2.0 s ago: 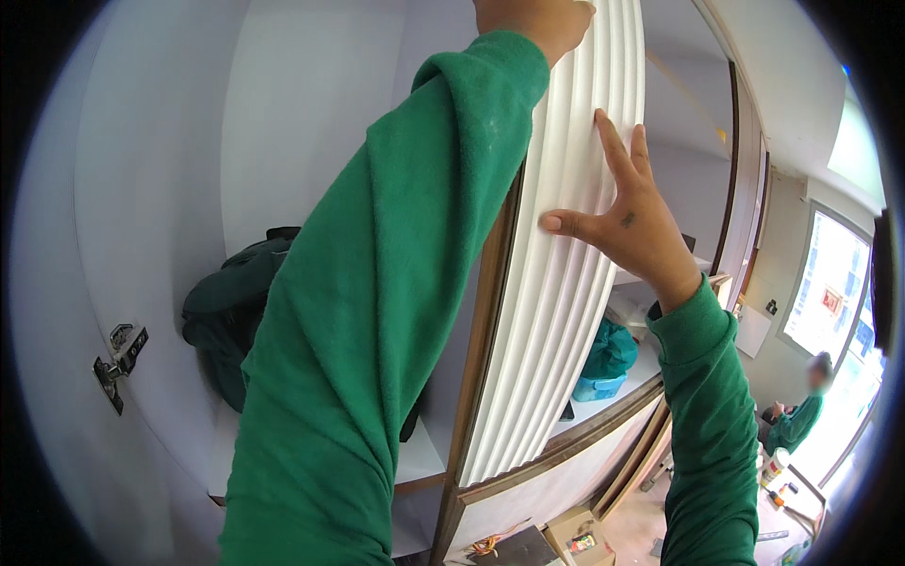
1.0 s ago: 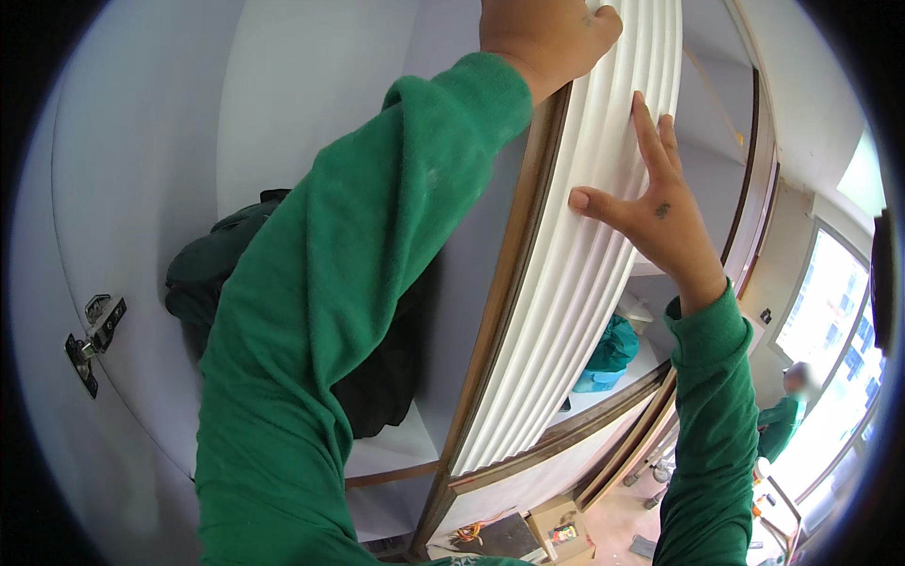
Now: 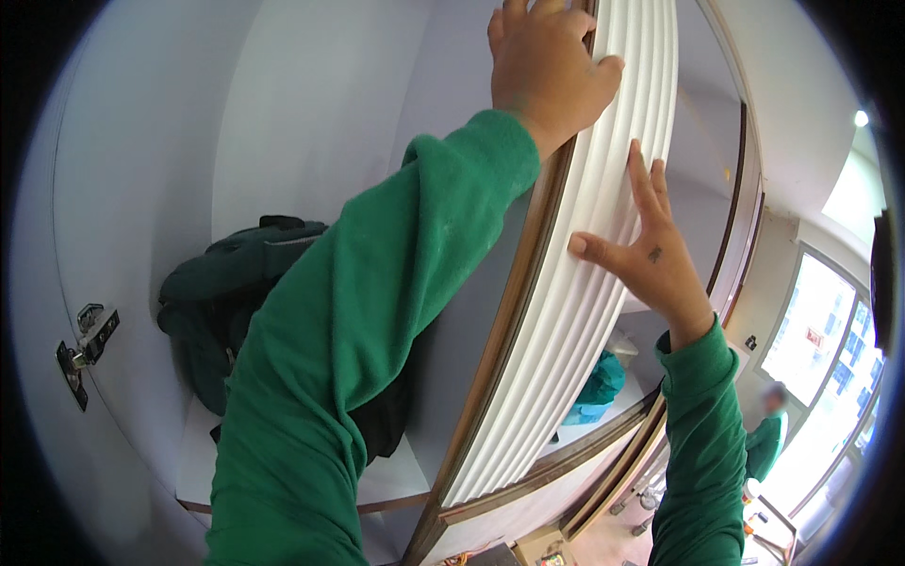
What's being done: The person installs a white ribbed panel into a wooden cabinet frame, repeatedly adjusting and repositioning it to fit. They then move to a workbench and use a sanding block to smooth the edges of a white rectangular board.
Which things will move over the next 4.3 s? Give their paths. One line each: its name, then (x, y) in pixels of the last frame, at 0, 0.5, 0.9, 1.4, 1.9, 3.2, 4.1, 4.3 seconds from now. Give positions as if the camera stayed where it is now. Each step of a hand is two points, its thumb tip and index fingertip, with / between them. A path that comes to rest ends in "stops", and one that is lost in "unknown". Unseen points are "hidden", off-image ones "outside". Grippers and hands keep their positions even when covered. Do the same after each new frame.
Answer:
white ribbed panel: (601, 212) (611, 189) (599, 167) (599, 167) (600, 164) (612, 166) (577, 216) (551, 215)
left hand: (604, 53)/(582, 19) (617, 37)/outside outside outside outside outside (640, 132)/(634, 98) (618, 138)/(623, 94)
right hand: (568, 251)/(634, 152) (570, 246)/(637, 151) (555, 244)/(620, 151) (558, 243)/(624, 150) (560, 241)/(625, 151) (563, 244)/(627, 148) (547, 237)/(610, 141) (574, 287)/(641, 205)

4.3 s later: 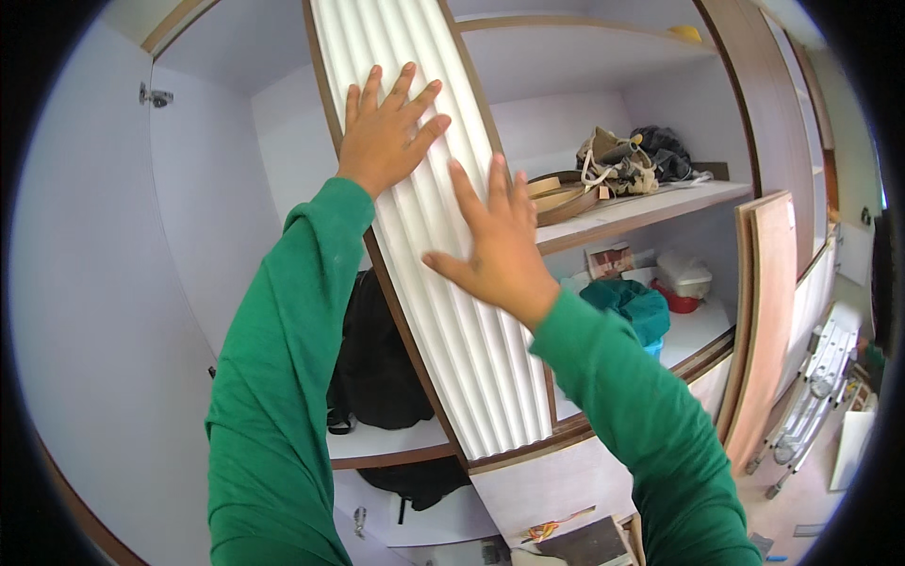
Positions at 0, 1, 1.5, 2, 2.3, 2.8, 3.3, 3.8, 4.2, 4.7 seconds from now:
white ribbed panel: (428, 212) (458, 247) (467, 248) (470, 299) (326, 264) (313, 256) (309, 255) (352, 230) (409, 212) (413, 208)
left hand: (442, 123)/(433, 84) (423, 127)/(414, 76) (414, 115)/(410, 69) (385, 92)/(373, 57) (348, 87)/(334, 68) (336, 85)/(334, 52) (333, 82)/(332, 46) (347, 98)/(369, 76) (422, 133)/(410, 80) (421, 134)/(413, 80)
right hand: (439, 260)/(461, 168) (525, 326)/(531, 326) (532, 374)/(537, 360) (541, 446)/(550, 417) (538, 460)/(550, 427) (541, 466)/(551, 440) (539, 470)/(548, 456) stops

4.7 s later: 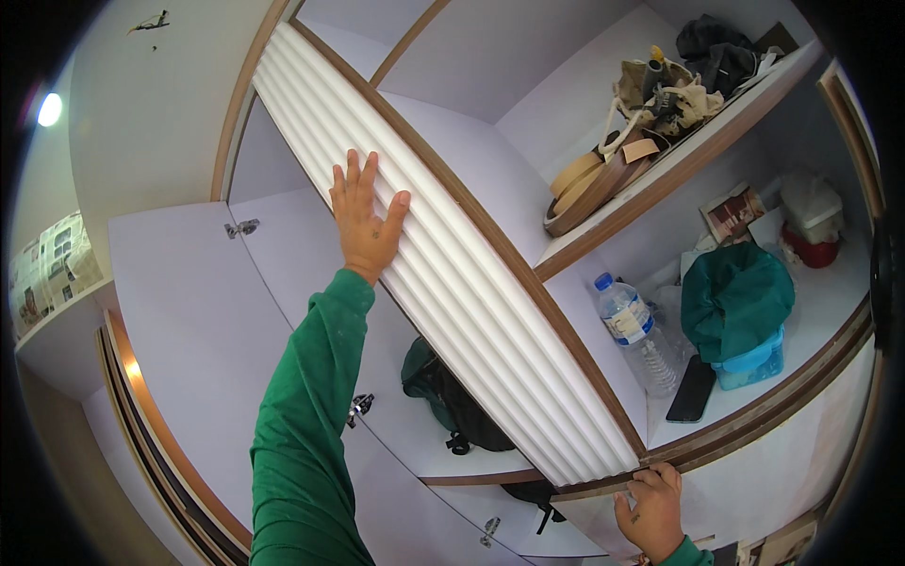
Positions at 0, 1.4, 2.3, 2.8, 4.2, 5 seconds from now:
white ribbed panel: (431, 262) (503, 218) (442, 236) (433, 238) (451, 269) (391, 271)
right hand: (621, 500)/(630, 491) (385, 59)/(394, 63) (427, 126)/(435, 118) (485, 217)/(498, 216) (542, 320)/(564, 297) (528, 359)/(549, 342)

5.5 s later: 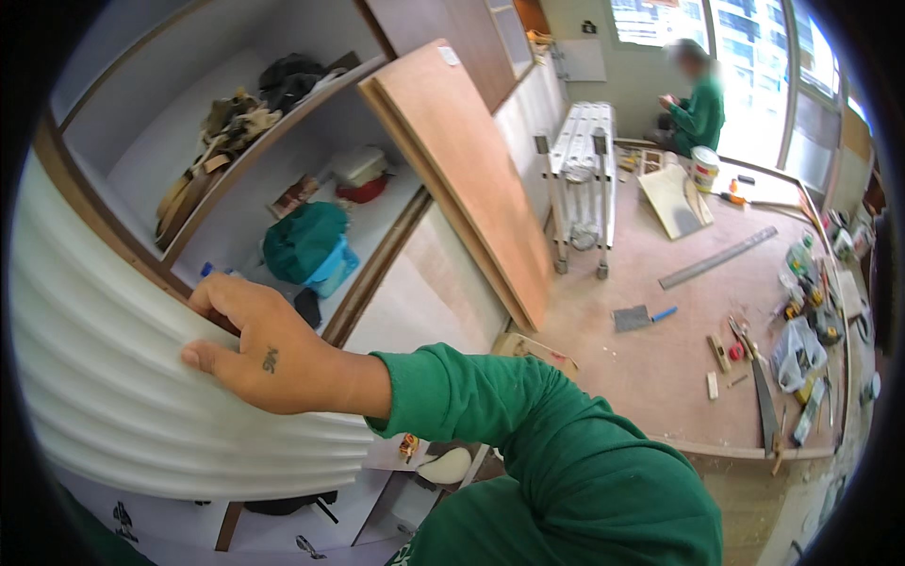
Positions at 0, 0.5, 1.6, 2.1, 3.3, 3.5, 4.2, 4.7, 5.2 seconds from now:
white ribbed panel: (113, 368) (205, 365) (826, 347) hidden hidden hidden hidden hidden hidden
right hand: (190, 353)/(203, 322) (439, 401)/(444, 405) (684, 533)/(686, 534) (703, 513)/(703, 507) unknown

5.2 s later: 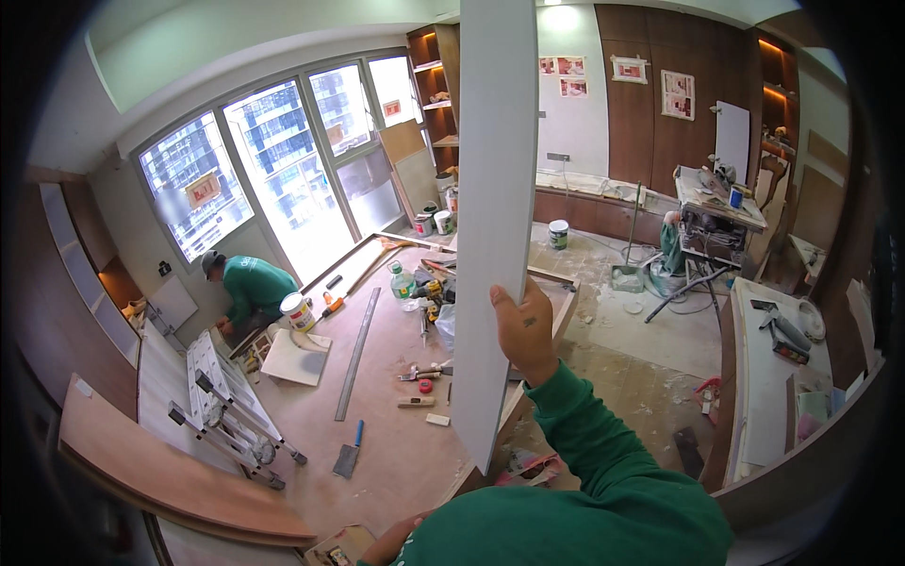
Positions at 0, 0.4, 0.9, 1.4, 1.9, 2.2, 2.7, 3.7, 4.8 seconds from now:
white ribbed panel: (495, 226) (443, 221) (285, 235) (276, 318) (279, 318) (285, 317) (298, 310) (276, 311) (275, 330)
left hand: (428, 528)/(441, 523) (378, 417)/(387, 427) (375, 282)/(354, 269) (301, 367)/(292, 352) (309, 384)/(302, 360) (319, 385)/(307, 364) (336, 385)/(331, 366) (333, 399)/(322, 380) (316, 396)/(305, 383)
right hand: (498, 288)/(493, 274) (466, 310)/(463, 281) (445, 374)/(429, 334) (462, 370)/(462, 336) (468, 364)/(460, 370) (471, 370)/(466, 375) (479, 382)/(480, 390) (489, 408)/(492, 415) (511, 427)/(511, 430)

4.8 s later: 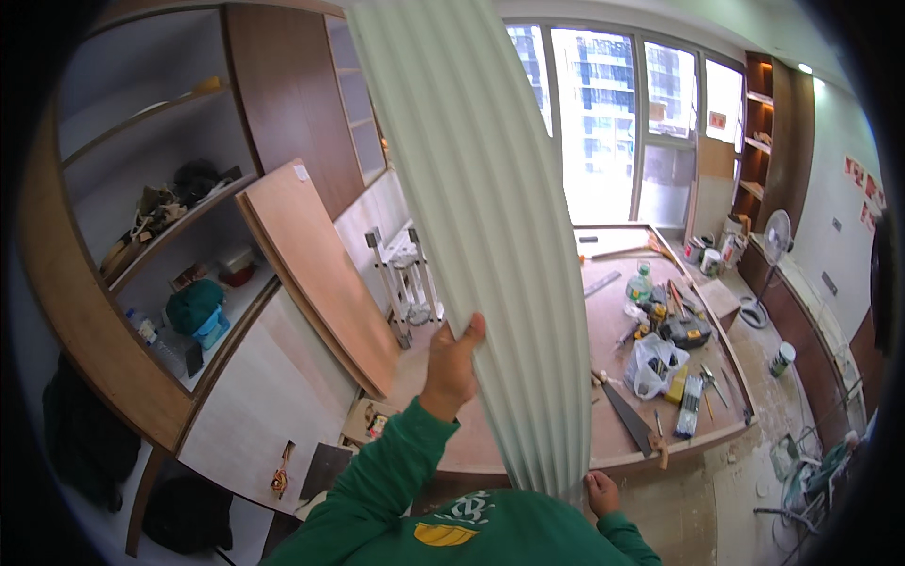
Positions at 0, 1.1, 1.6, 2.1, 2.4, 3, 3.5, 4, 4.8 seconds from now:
white ribbed panel: (495, 241) (376, 288) (378, 291) (471, 254) (578, 274) (467, 355) (375, 348) (242, 286) (93, 285)
left hand: (474, 315)/(478, 298) (369, 277)/(378, 285) (366, 276)/(383, 287) (396, 260)/(428, 257) (538, 265)/(528, 251) (633, 395)/(620, 370) (569, 404)/(567, 371) (357, 447)/(295, 429) (199, 444)/(160, 439)
right hand: (588, 477)/(586, 479) (565, 502)/(568, 497) (567, 504)/(569, 499) (576, 495)/(583, 506) (592, 477)/(597, 478) (667, 397)/(673, 373) (584, 409)/(603, 406) (407, 375)/(418, 382) (143, 319)/(141, 327)

